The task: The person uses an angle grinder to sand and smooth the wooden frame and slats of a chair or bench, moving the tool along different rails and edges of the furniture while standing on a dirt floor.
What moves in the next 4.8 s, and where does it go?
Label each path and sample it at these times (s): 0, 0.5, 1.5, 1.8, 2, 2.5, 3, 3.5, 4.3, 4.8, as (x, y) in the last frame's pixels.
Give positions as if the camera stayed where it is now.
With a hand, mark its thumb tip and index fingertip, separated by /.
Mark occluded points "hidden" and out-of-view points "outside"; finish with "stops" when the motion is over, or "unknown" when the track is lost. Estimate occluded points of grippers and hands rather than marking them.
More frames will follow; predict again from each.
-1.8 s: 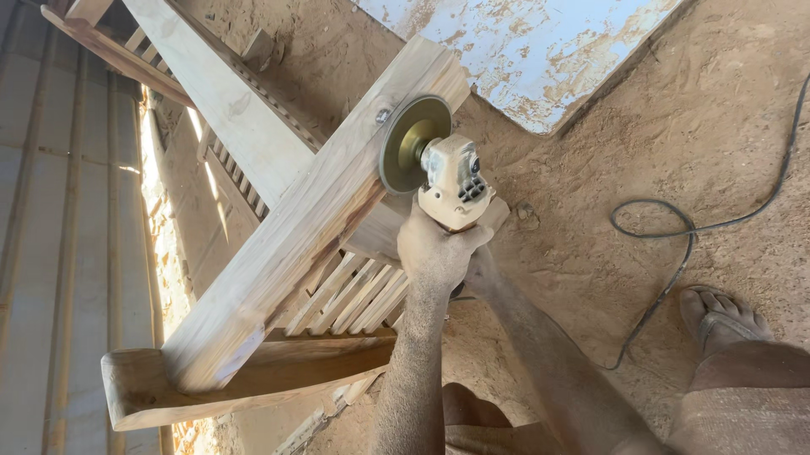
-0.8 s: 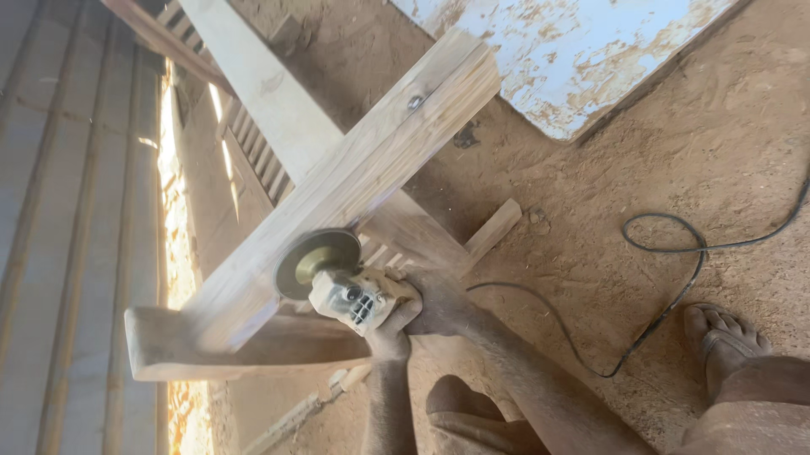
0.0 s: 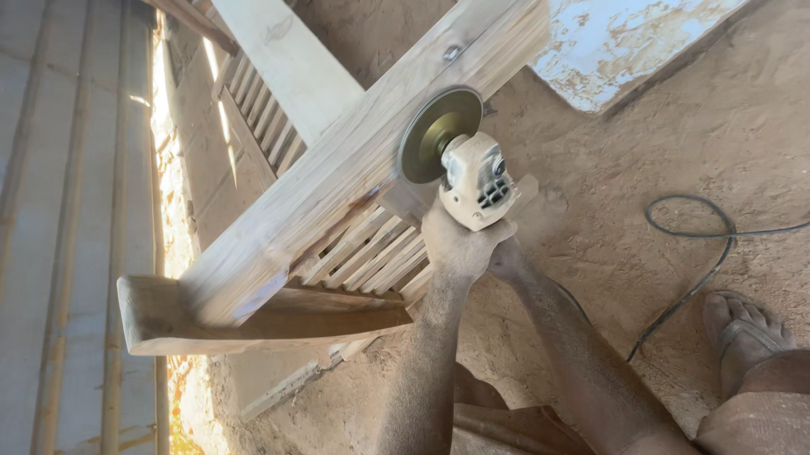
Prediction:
corded angle grinder with sanding disc: (475, 185) (420, 239) (525, 127) (436, 208) (414, 229) (352, 282) (448, 219) (358, 296) (458, 229) (378, 290)
left hand: (513, 219)/(479, 183) (455, 263)/(436, 238) (547, 197)/(504, 147) (474, 243)/(448, 210) (456, 265)/(431, 228) (403, 305)/(369, 274) (482, 268)/(457, 233) (408, 328)/(367, 288) (479, 284)/(454, 245) (427, 319)/(387, 276)
right hand: (444, 246)/(450, 203) (406, 289)/(405, 258) (468, 198)/(474, 163) (420, 258)/(424, 221) (412, 269)/(414, 239) (364, 325)/(369, 292) (432, 280)/(444, 240) (382, 325)/(382, 281) (443, 264)/(456, 242) (393, 322)/(403, 280)

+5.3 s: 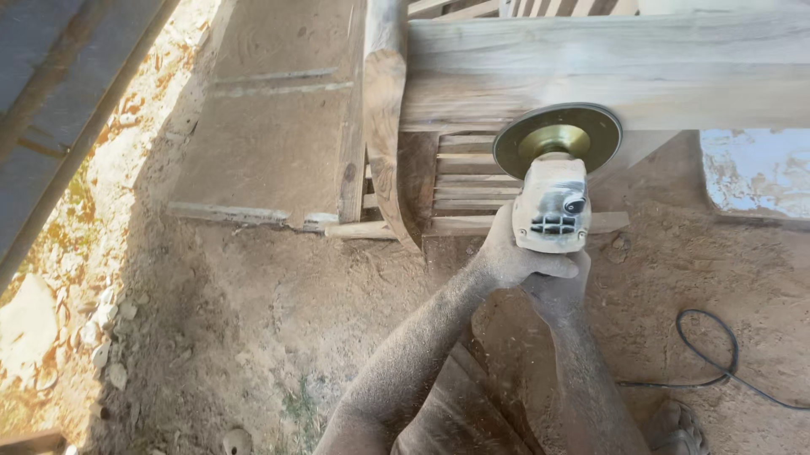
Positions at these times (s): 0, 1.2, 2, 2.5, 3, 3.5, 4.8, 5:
corded angle grinder with sanding disc: (553, 210) (528, 225) (446, 225) (500, 260) (521, 270) (592, 249) (637, 293) (529, 312)
left hand: (574, 271)/(569, 216) (560, 294)/(543, 226) (498, 275)/(485, 226) (520, 305)/(513, 267) (528, 309)/(523, 273) (618, 255)/(606, 250) (655, 306)/(645, 298) (554, 316)/(544, 312)
right hand: (514, 255)/(534, 232) (512, 258)/(516, 230) (478, 247)/(492, 234) (466, 289)/(481, 276) (474, 280)/(486, 273) (572, 297)/(579, 288) (609, 339)/(611, 330) (528, 357)/(527, 347)

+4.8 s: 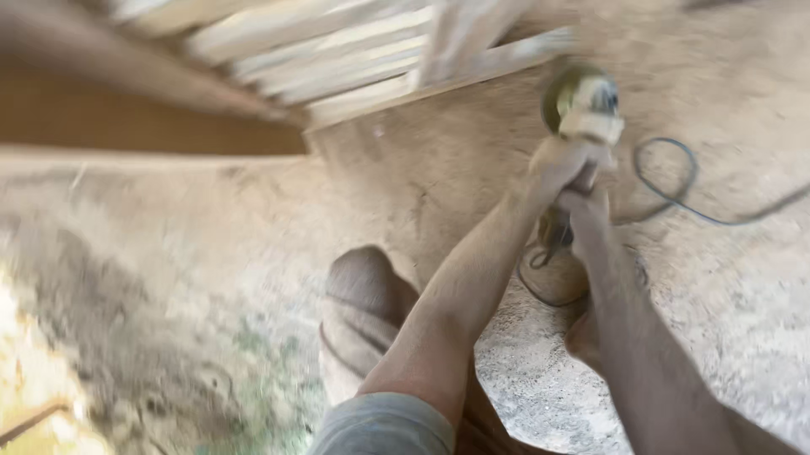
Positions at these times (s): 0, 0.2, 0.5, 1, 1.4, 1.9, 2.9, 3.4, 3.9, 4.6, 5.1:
corded angle grinder with sanding disc: (585, 136) (460, 192) (393, 129) (391, 124) (387, 132) (393, 123) (362, 125) (399, 151) (396, 148) (403, 201) (210, 207)
left hand: (606, 154)/(594, 141) (488, 193)/(479, 186) (414, 132)/(412, 127) (411, 117)/(407, 111) (402, 140)/(399, 132) (413, 118)/(408, 116) (373, 109)/(376, 104) (417, 152)/(416, 146) (421, 150)/(420, 143) (424, 196)/(423, 188) (226, 193)/(236, 184)
right hand: (553, 198)/(555, 184) (465, 246)/(464, 232) (388, 189)/(392, 172) (382, 170)/(387, 157) (374, 191)/(378, 176) (384, 174)/(387, 160) (376, 175)/(381, 156) (408, 207)/(410, 196) (398, 207)/(398, 195) (405, 256)/(404, 249) (264, 258)/(260, 239)

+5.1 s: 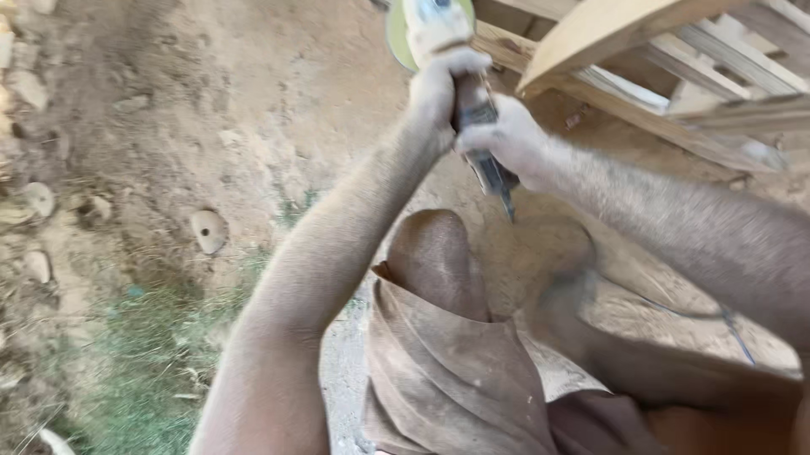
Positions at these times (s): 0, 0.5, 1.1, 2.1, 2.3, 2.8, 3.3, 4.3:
corded angle grinder with sanding disc: (456, 70) (493, 71) (496, 76) (454, 81) (478, 101) (464, 106) (424, 91) (467, 62)
left hand: (486, 70)/(482, 69) (507, 93)/(503, 98) (503, 100)/(499, 101) (463, 102)/(463, 94) (480, 133)/(485, 118) (466, 132)/(471, 111) (442, 119)/(442, 99) (484, 66)/(481, 79)
right hand: (464, 151)/(466, 132) (459, 134)/(465, 122) (447, 123)/(458, 117) (417, 145)/(438, 125) (433, 158)/(453, 138) (418, 159)/(430, 147) (408, 161)/(424, 140) (435, 94)/(438, 100)

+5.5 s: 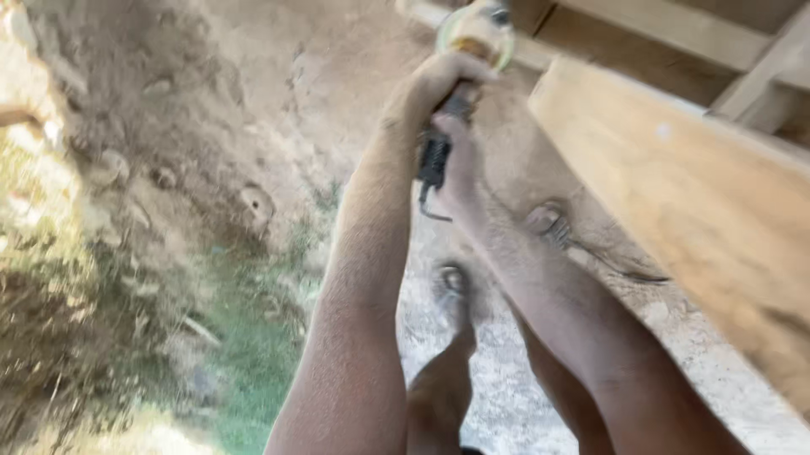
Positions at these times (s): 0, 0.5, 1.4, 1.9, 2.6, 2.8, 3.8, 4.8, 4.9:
corded angle grinder with sanding disc: (466, 66) (359, 70) hidden hidden outside outside outside outside outside
left hand: (498, 73)/(487, 76) (381, 64)/(365, 69) unknown
right hand: (436, 109)/(429, 107) (356, 136)/(369, 119) outside unknown

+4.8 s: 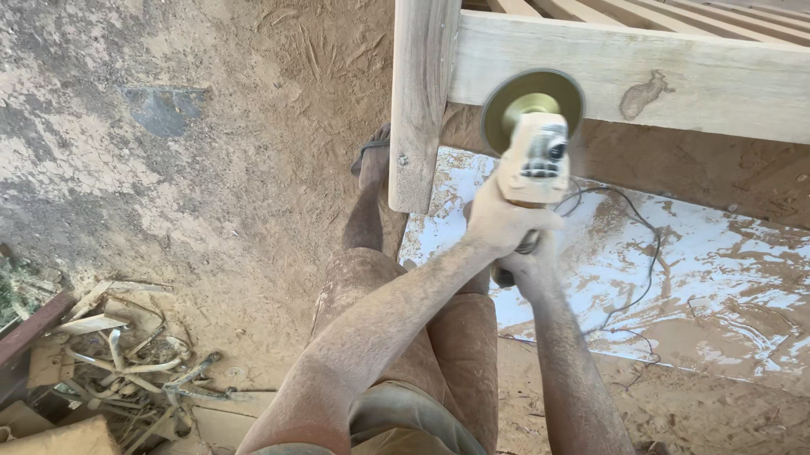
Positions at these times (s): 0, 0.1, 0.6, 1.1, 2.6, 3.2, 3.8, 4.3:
corded angle grinder with sanding disc: (534, 169) (570, 177) (581, 156) (546, 182) (499, 100) (609, 115) outside outside
left hand: (559, 218)/(545, 178) (587, 228)/(570, 181) (592, 217)/(583, 181) (571, 233)/(565, 202) (531, 161)/(523, 133) (612, 186)/(608, 151) outside outside
right hand: (498, 250)/(515, 223) (518, 252)/(526, 231) (519, 235)/(530, 204) (507, 258)/(517, 231) (473, 202)/(487, 164) (527, 209)/(534, 191) outside (719, 241)/(725, 204)

